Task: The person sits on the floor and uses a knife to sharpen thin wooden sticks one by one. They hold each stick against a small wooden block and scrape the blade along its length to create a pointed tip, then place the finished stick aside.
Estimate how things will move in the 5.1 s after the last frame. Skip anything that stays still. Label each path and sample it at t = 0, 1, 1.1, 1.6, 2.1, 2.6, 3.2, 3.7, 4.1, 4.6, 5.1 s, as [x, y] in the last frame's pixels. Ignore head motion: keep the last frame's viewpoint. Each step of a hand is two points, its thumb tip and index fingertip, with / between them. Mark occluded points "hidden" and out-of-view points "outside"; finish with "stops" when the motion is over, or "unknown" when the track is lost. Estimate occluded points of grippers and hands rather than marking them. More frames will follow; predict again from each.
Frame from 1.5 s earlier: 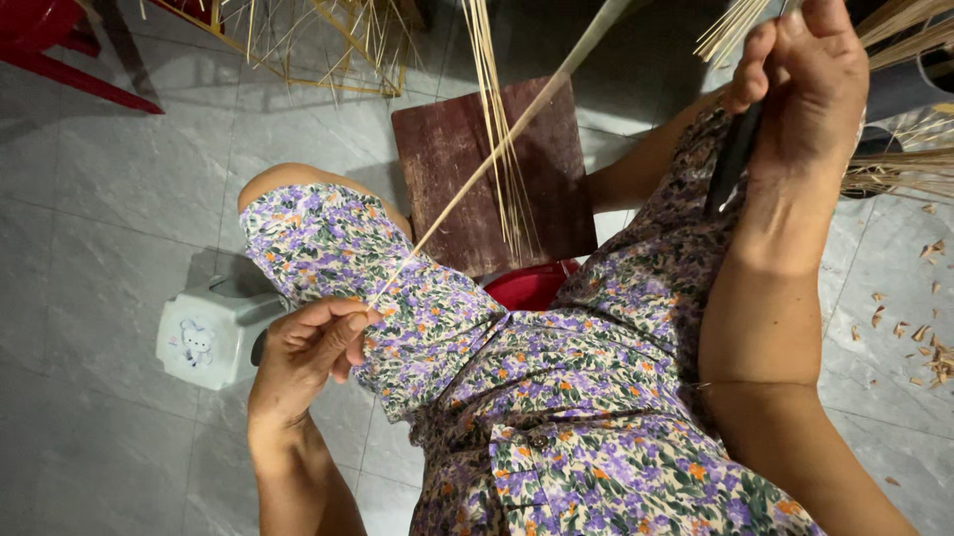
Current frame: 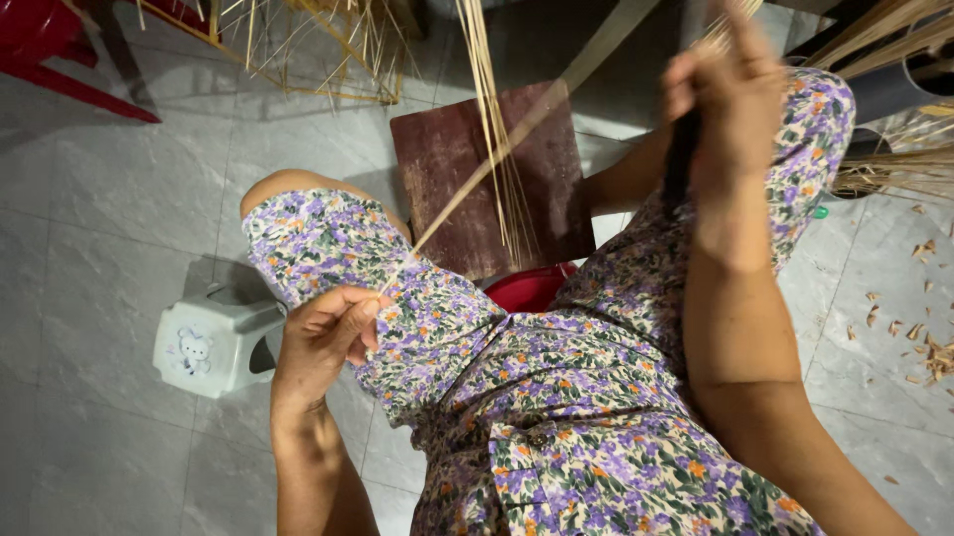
black-handled knife: [687, 82] [560, 105] [574, 98] [580, 107] [653, 60] [554, 141] [568, 125] [548, 151] [551, 143] [581, 109] [602, 91]
single thin wooden stick: [504, 149] [526, 101] [536, 100] [537, 127] [556, 99] [557, 80] [563, 68] [562, 71] [555, 80] [568, 69] [568, 80]
left hand: [373, 302]/[384, 300] [479, 176]/[496, 187] [479, 179]/[496, 192] [526, 128]/[544, 136] [497, 162]/[515, 165] [500, 151]/[508, 150] [499, 142]/[496, 136] [500, 145]/[500, 139] [505, 150]/[507, 141] [501, 154]/[510, 147] [503, 156]/[511, 157]
right hand: [704, 40]/outside [555, 100]/[529, 68] [571, 89]/[546, 66] [594, 88]/[575, 48] [641, 52]/[633, 1] [547, 139]/[522, 105] [559, 122]/[536, 91] [551, 127]/[528, 99] [556, 124]/[533, 103] [564, 110]/[539, 89] [594, 81]/[572, 62]

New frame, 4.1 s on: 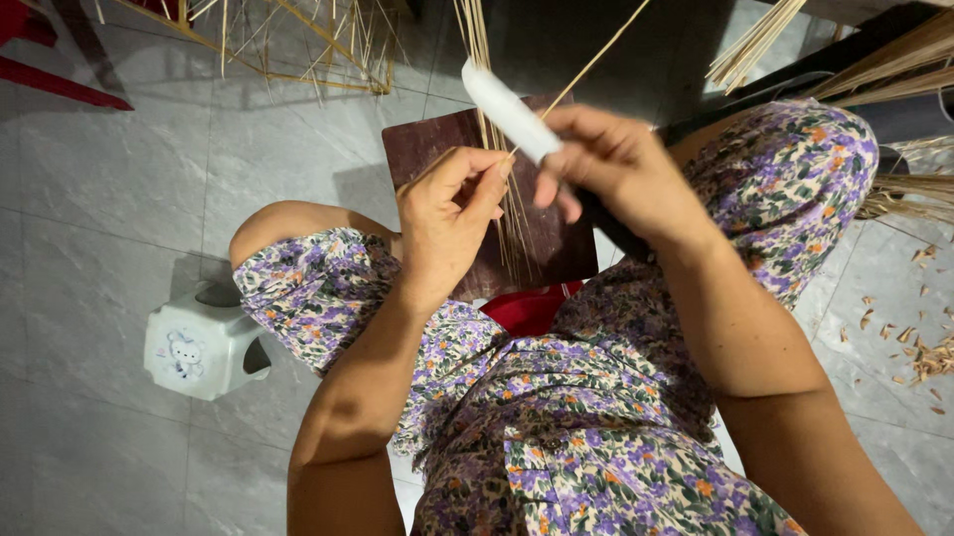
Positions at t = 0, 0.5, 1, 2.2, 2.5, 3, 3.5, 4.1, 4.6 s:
black-handled knife: [556, 161] [589, 127] [613, 106] [552, 165] [624, 88] [576, 129] [574, 128] [561, 150] [568, 137]
single thin wooden stick: [563, 94] [577, 82] [577, 92] [561, 91] [574, 91] [555, 100] [559, 99] [526, 130] hidden
left hand: [507, 167]/[509, 158] [503, 169]/[512, 160] [504, 171]/[513, 170] [506, 168]/[513, 171] [505, 171]/[512, 171] [499, 169]/[511, 174] [499, 172]/[511, 181] [523, 175]/[527, 174] [523, 147]/[465, 127]
right hand: [563, 141]/[539, 116] [572, 129]/[545, 103] [605, 96]/[582, 72] [555, 153]/[529, 121] [610, 80]/[592, 57] [574, 115]/[552, 94] [576, 117]/[554, 98] [544, 135]/[527, 103] [549, 114]/[535, 91]

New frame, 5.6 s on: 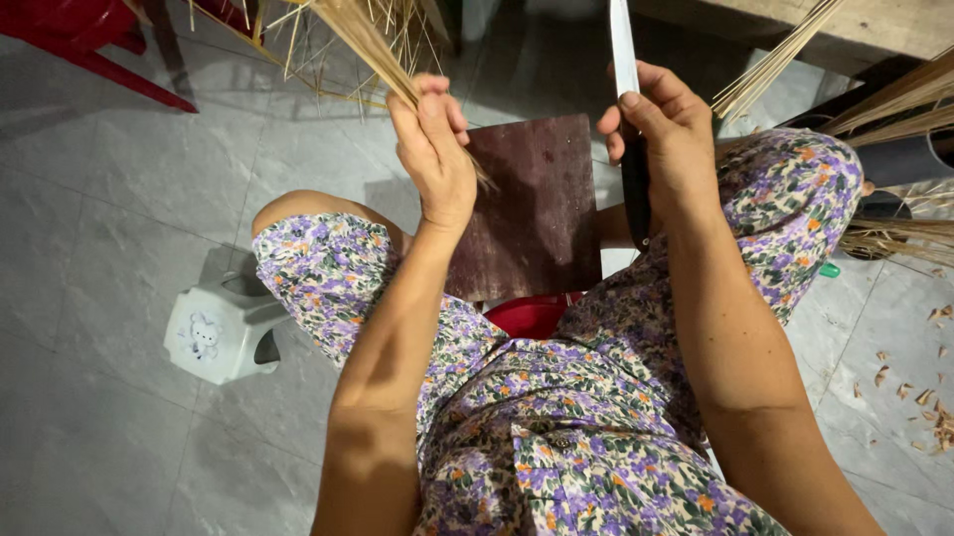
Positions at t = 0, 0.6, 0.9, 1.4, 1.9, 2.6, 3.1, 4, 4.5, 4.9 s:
black-handled knife: [630, 110] [623, 110] [593, 122] [553, 118] [518, 111] [548, 101] [624, 95] outside outside outside
small bundle of thin wooden sticks: [385, 63] [434, 43] [455, 12] [538, 12] [494, 47] [531, 69] [611, 61] outside outside outside
left hand: [435, 100]/[445, 89] [482, 102]/[491, 89] [506, 106]/[520, 101] [544, 149]/[552, 122] [506, 136]/[517, 86] [565, 135]/[568, 115] [584, 144]/[590, 150] [411, 75]/[434, 89] [467, 115]/[490, 125] [458, 110]/[485, 128]
right hand: [627, 90]/[615, 71] [616, 88]/[605, 67] [569, 105]/[570, 75] [518, 104]/[522, 85] [485, 105]/[487, 93] [518, 94]/[528, 83] [601, 66]/[605, 56] outside outside outside

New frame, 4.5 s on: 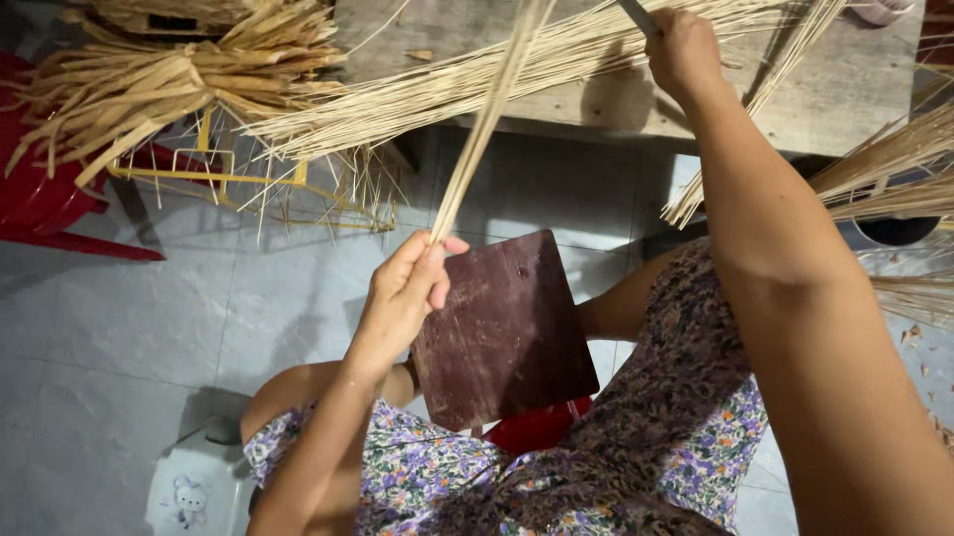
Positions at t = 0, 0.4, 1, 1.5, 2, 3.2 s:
black-handled knife: [660, 36] [666, 43] [678, 58] stops
small bundle of thin wooden sticks: [484, 127] [472, 113] [508, 132] [506, 146] [505, 148] [443, 176]
left hand: [439, 248]/[462, 249] [431, 245]/[458, 254] [474, 236]/[491, 222] [475, 240]/[489, 233] [472, 250]/[480, 244] [436, 258]/[461, 262]
right hand: [645, 19]/[636, 9] outside [505, 122]/[498, 121] [511, 109]/[503, 95] [525, 105]/[513, 103] [450, 120]/[430, 123]

